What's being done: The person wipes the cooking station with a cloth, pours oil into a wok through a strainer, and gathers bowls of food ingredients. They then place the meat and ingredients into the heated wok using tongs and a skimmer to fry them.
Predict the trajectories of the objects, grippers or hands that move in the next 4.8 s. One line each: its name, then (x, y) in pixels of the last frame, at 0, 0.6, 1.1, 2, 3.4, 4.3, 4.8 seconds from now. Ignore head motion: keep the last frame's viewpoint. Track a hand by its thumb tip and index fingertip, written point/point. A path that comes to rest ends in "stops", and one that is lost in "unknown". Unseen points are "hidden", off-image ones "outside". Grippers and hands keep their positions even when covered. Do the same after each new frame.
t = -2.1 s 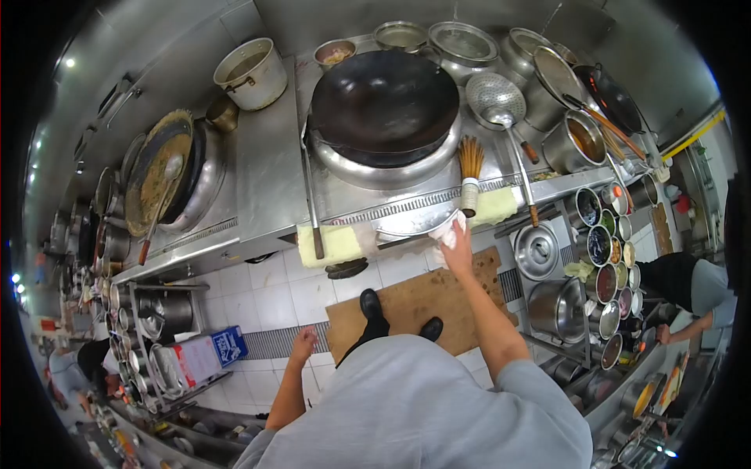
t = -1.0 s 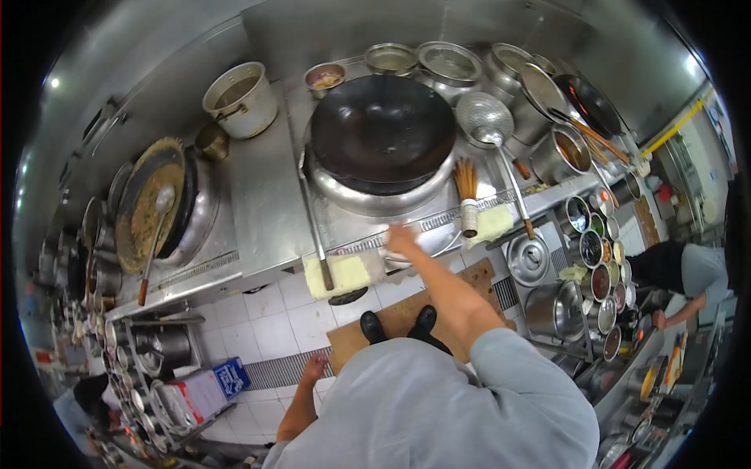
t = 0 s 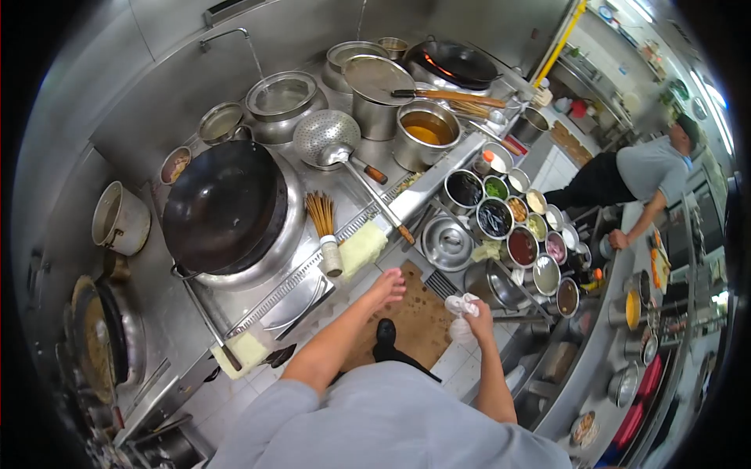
white wiping cloth: (461, 314) (389, 190) (407, 204) (457, 371) hidden hidden hidden
long steel ladle with wooden grip: (368, 189) (351, 184) (343, 188) (352, 199) stops
left hand: (399, 268)/(400, 268) (373, 229)/(378, 226) (354, 230)/(360, 229) (374, 296)/(376, 293) (331, 411)/(326, 403) (187, 291)/(178, 271) (260, 321)/(251, 308)
right hand: (464, 313)/(471, 301) (368, 222)/(373, 203) (391, 220)/(389, 212) (447, 368)/(447, 367) (422, 399)/(417, 390) (427, 290)/(426, 278) (463, 98)/(465, 76)

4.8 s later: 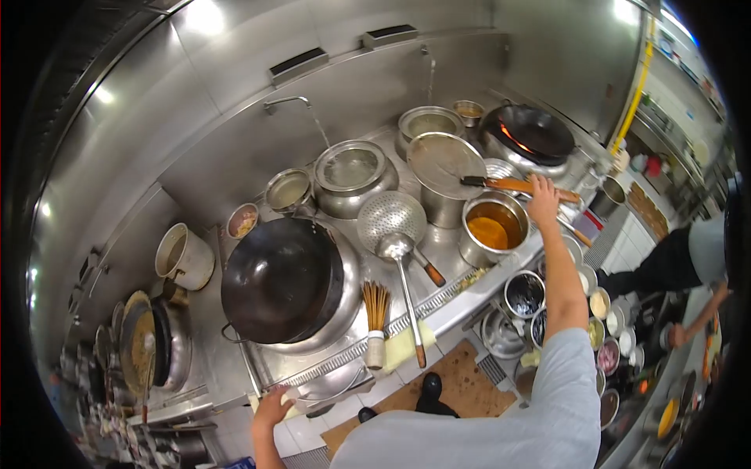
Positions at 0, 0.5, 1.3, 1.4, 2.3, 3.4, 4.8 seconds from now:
large mesh strainer with wooden handle: (452, 168) (452, 165) (200, 308) (186, 352) (194, 351) stops
left hand: (293, 399)/(287, 386) (306, 407)/(299, 394) (282, 433)/(283, 416) (273, 439)/(274, 423) (226, 413)/(223, 405) (326, 435)/(327, 421) (379, 448)/(383, 445)
right hand: (533, 197)/(536, 171) (515, 195)/(521, 189) (275, 370)/(271, 354) (255, 394)/(254, 383) (343, 435)/(341, 424) outside/(465, 460) outside

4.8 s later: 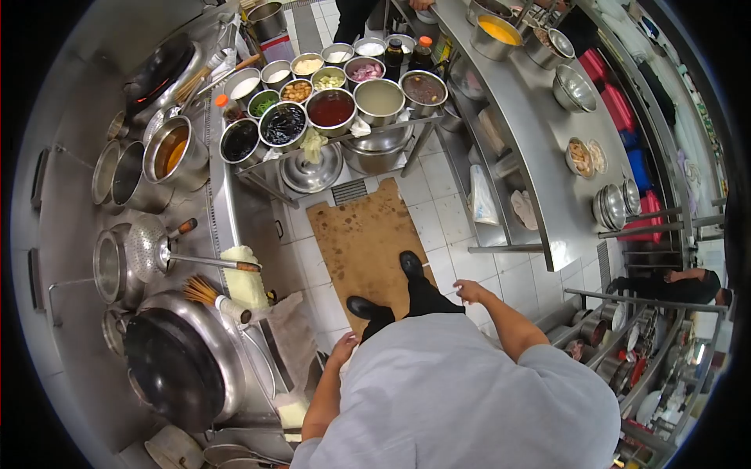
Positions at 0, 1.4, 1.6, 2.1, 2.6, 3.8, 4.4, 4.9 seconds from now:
folded white paper towel: hidden (292, 221) (264, 331) (212, 389) (196, 399) (125, 187) (141, 150) (147, 144)
left hand: (357, 337)/(358, 331) (297, 288)/(289, 278) (246, 335)/(221, 319) (202, 405)/(194, 388) (185, 413)/(182, 393) (209, 359)/(200, 353) (206, 321)/(200, 321) (217, 348)/(209, 347)
right hand: (456, 295)/(452, 289) (302, 209)/(300, 223) (264, 319)/(271, 321) (210, 374)/(200, 370) (203, 395)/(191, 387) (122, 178)/(123, 175) (141, 151)/(133, 150) (144, 148)/(142, 150)

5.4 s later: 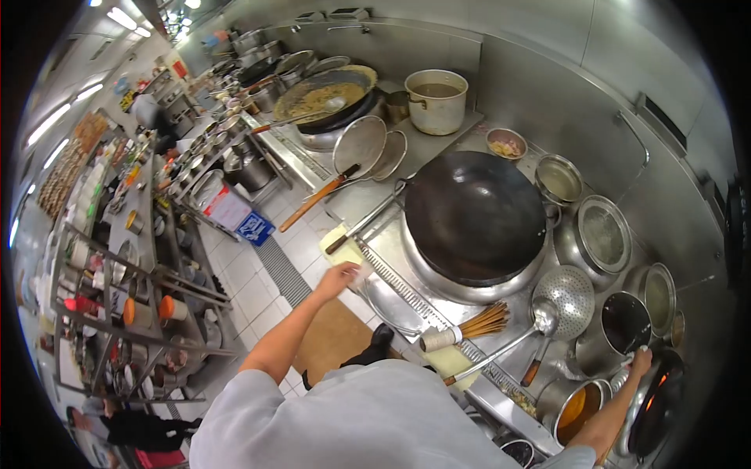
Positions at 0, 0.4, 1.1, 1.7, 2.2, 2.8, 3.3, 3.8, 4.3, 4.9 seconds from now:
folded white paper towel: (643, 351) hidden hidden hidden (645, 315) (643, 326) (641, 332) (636, 316) (625, 250) (587, 196)
small mesh strainer with metal handle: (391, 155) (391, 155) (391, 155) (396, 159) (392, 153) (398, 140) (487, 101) (515, 124) (499, 216) (479, 202)
tall steel oil pot: (615, 332) (625, 320) (618, 298) (603, 297) (593, 297) (595, 315) (598, 318) (595, 305) (574, 252) (545, 213)
left hand: (352, 273)/(357, 266) (306, 224)/(302, 206) (313, 196)/(317, 186) (303, 195)/(299, 191) (302, 194)/(306, 197) (365, 186)/(372, 185) (409, 143)/(415, 128) (428, 155)/(437, 149) (395, 222)/(410, 221) (384, 212)/(401, 208)
right hand: (641, 346)/(643, 348) (658, 331)/(661, 333) (667, 309)/(665, 312) (654, 307)/(656, 309) (646, 311)/(647, 314) (645, 328)/(646, 328) (642, 334)/(644, 334) (636, 318)/(639, 317) (626, 255)/(628, 253) (592, 201)/(596, 196)

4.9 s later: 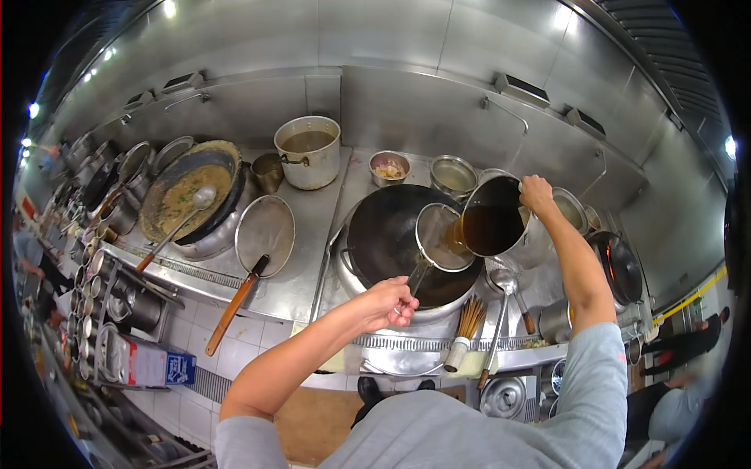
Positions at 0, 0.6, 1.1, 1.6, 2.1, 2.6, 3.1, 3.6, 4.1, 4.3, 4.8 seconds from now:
folded white paper towel: (521, 188) hidden hidden (470, 176) (588, 209) (650, 234) (644, 248) (587, 258) (609, 255) (622, 278) (573, 352)
small mesh strainer with metal handle: (445, 237) (440, 240) (431, 236) (447, 239) (505, 231) (557, 199) (551, 233) (551, 187) (560, 215) (567, 231) (569, 236)
tall steel oil pot: (502, 218) (494, 218) (483, 215) (497, 198) (555, 213) (631, 226) (627, 242) (564, 251) (555, 261) stops
left hand: (410, 297)/(414, 283) (410, 297)/(414, 283) (408, 302)/(413, 286) (422, 318)/(427, 302) (500, 315)/(498, 292) (552, 251)/(552, 235) (546, 251)/(552, 240) (557, 257)/(551, 243) (567, 281)/(562, 274) (571, 290)/(566, 284) (542, 332)/(546, 309)
right hand: (527, 190)/(527, 185) (492, 179)/(494, 181) (462, 181)/(463, 183) (453, 182)/(451, 179) (573, 186)/(571, 184) (650, 236)/(651, 237) (644, 249)/(646, 251) (586, 256)/(586, 255) (614, 254)/(613, 258) (629, 277)/(624, 278) (583, 346)/(577, 346)

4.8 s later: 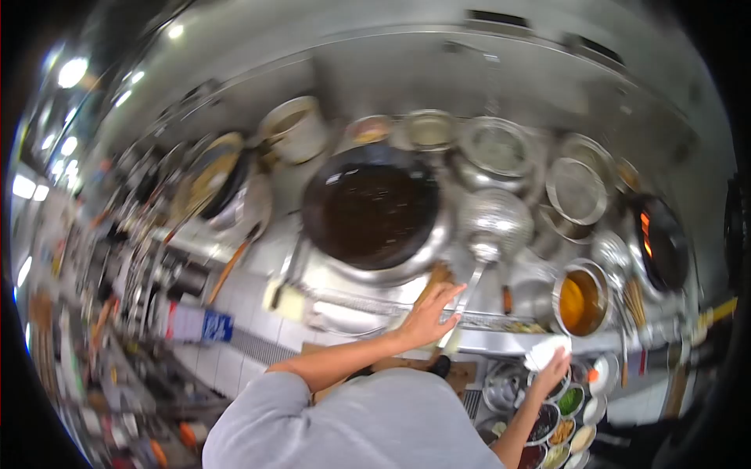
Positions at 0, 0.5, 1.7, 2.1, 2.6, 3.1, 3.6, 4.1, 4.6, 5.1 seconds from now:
folded white paper towel: (546, 352) (446, 372) (495, 317) (498, 336) (503, 352) (477, 395) (465, 428) outside (495, 463) outside
large mesh strainer with wooden handle: (252, 211) (252, 211) (211, 190) (281, 157) (359, 169) (545, 171) (573, 195) stops
perforated steel skimmer: (494, 223) (494, 223) (495, 224) (502, 242) (508, 258) stops
left hand: (456, 312)/(463, 282) (215, 277)/(203, 271) (204, 305)/(207, 302) (239, 317)/(243, 308) (278, 329)/(285, 316) (462, 299)/(463, 292) (548, 297)/(545, 296) (389, 375)/(395, 363) (388, 392)/(397, 383) (352, 393)/(363, 385)
right hand: (560, 347)/(555, 345) (468, 368)/(467, 369) (499, 308)/(504, 306) (507, 328)/(511, 328) (512, 345)/(517, 345) (488, 393)/(492, 392) (477, 422)/(477, 422) outside (499, 461)/(500, 457) (459, 462)/(462, 460)

